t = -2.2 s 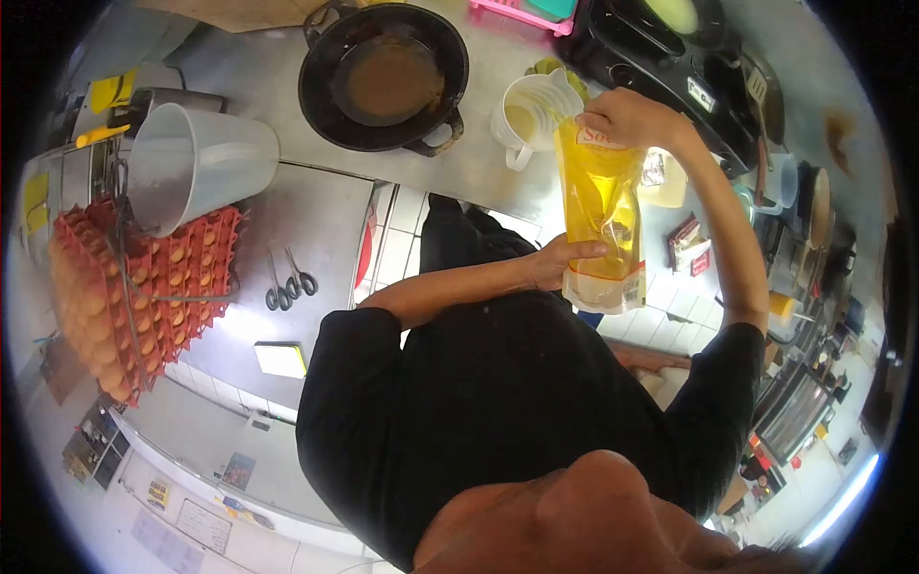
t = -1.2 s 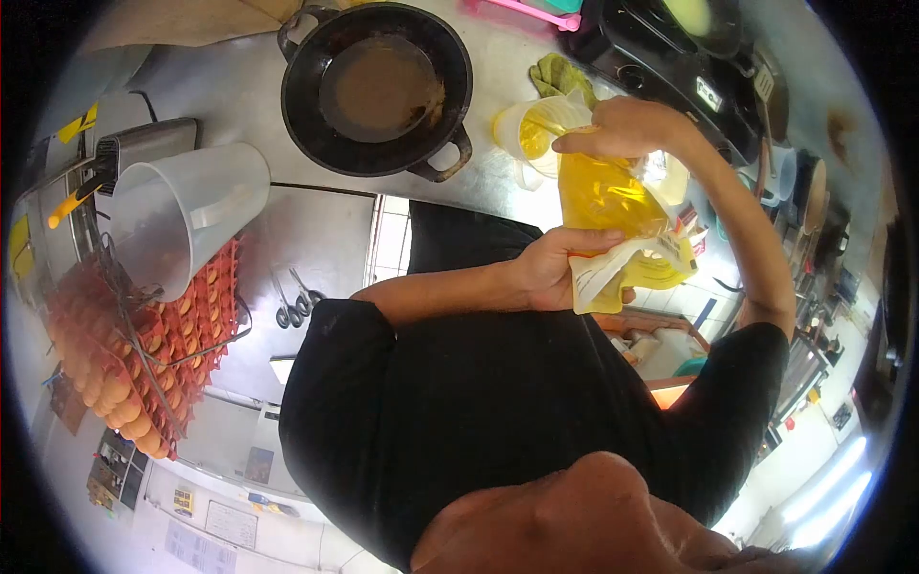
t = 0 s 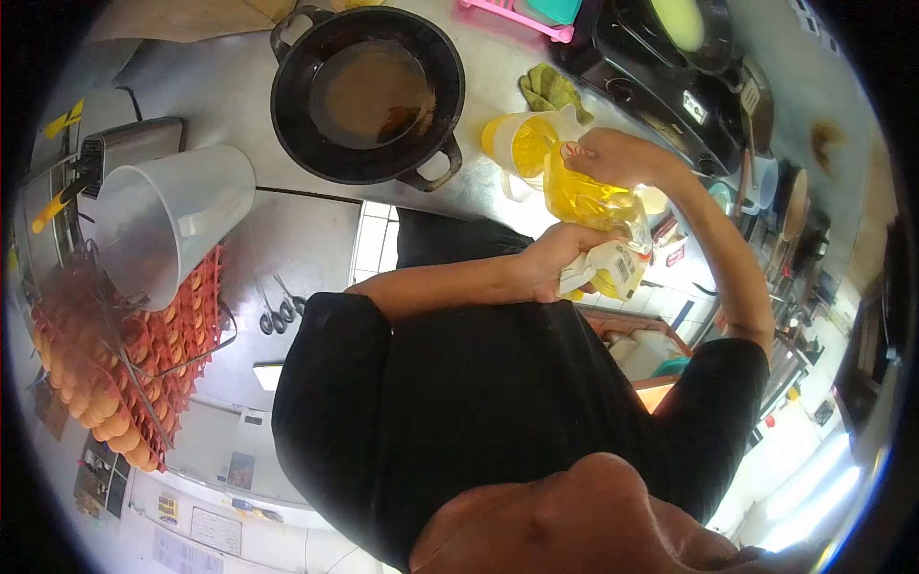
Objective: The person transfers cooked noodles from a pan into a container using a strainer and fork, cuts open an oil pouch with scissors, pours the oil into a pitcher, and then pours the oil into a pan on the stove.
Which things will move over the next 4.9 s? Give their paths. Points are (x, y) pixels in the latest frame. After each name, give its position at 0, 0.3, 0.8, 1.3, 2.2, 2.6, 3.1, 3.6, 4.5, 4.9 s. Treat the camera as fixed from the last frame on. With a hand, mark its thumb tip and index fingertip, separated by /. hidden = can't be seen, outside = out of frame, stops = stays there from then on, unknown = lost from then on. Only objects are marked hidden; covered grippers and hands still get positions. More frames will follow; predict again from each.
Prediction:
plastic cooking oil pouch: (597, 215) (598, 217) (589, 216) (590, 216) (590, 213) (583, 217) stops
left hand: (616, 231)/(627, 238) (616, 236)/(632, 233) (616, 239)/(624, 235) (614, 232)/(628, 232) (614, 241)/(626, 244) (618, 247)/(623, 249) (621, 247)/(613, 255) (613, 254)/(627, 253) (613, 236)/(615, 248) (614, 234)/(616, 249)
right hand: (565, 162)/(590, 168) (564, 162)/(581, 171) (565, 204)/(584, 187) (571, 186)/(580, 183) (574, 181)/(573, 176) (569, 186)/(568, 185) (569, 186)/(562, 184) (566, 168)/(568, 177) (556, 190)/(565, 183) (553, 177)/(566, 189)

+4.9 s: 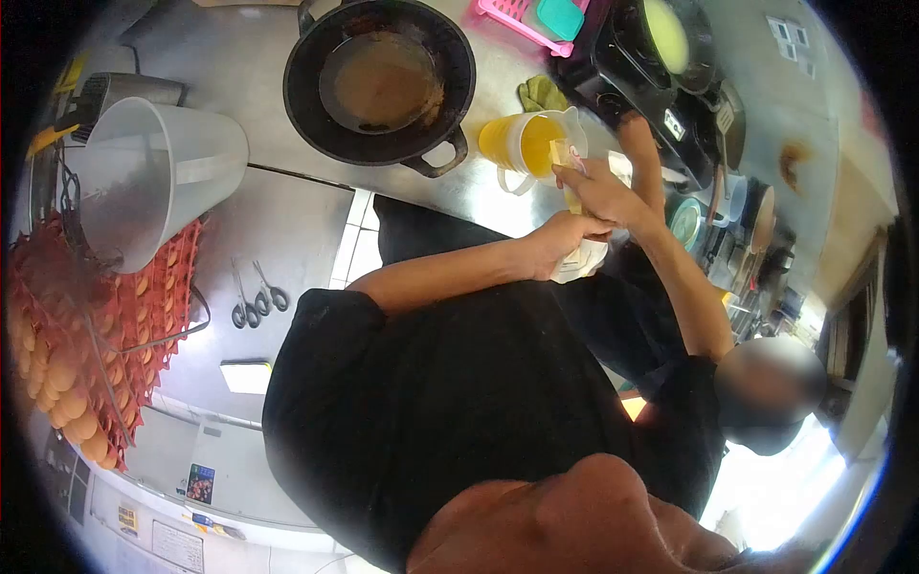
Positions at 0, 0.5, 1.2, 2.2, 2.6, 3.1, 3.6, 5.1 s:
plastic cooking oil pouch: (577, 211) (580, 211) (586, 213) (593, 324) (566, 454) (509, 494) (451, 502) (605, 439)
small clear plastic measuring pitcher: (528, 143) (528, 143) (528, 143) (535, 157) (557, 323) (545, 441) (511, 483) (642, 424)
left hand: (613, 222)/(614, 237) (615, 219)/(613, 235) (618, 223)/(623, 236) (518, 193)/(509, 204) (542, 353)/(529, 357) (548, 449)/(542, 445) (520, 485)/(519, 482) (635, 433)/(629, 436)
right hand: (555, 171)/(563, 186) (557, 171)/(563, 191) (565, 159)/(566, 182) (597, 324)/(616, 318) (567, 454)/(573, 457) (508, 493)/(506, 498) (451, 506)/(441, 509) (612, 450)/(609, 446)

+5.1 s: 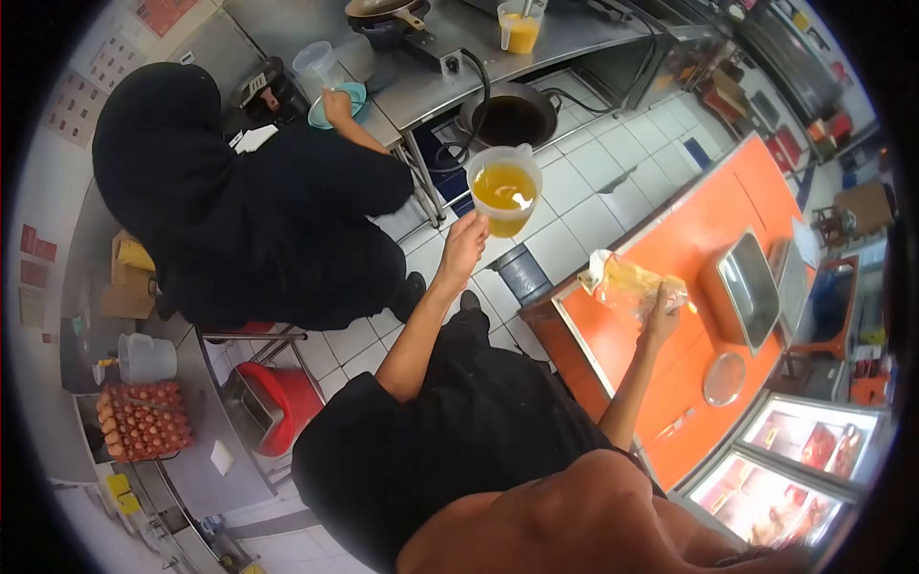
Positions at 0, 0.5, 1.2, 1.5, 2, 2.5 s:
plastic cooking oil pouch: (632, 284) (606, 185) (613, 82) (598, 67) (594, 52) (593, 52)
small clear plastic measuring pitcher: (504, 189) (463, 52) (371, 11) (366, 12) (361, 18) (359, 14)
left hand: (484, 211)/(482, 228) (459, 58)/(466, 65) (366, 3)/(366, 7) outside stops
right hand: (664, 282)/(666, 284) (633, 175)/(638, 182) (630, 72)/(634, 82) (614, 55)/(619, 66) (609, 39)/(612, 50) (608, 40)/(613, 51)

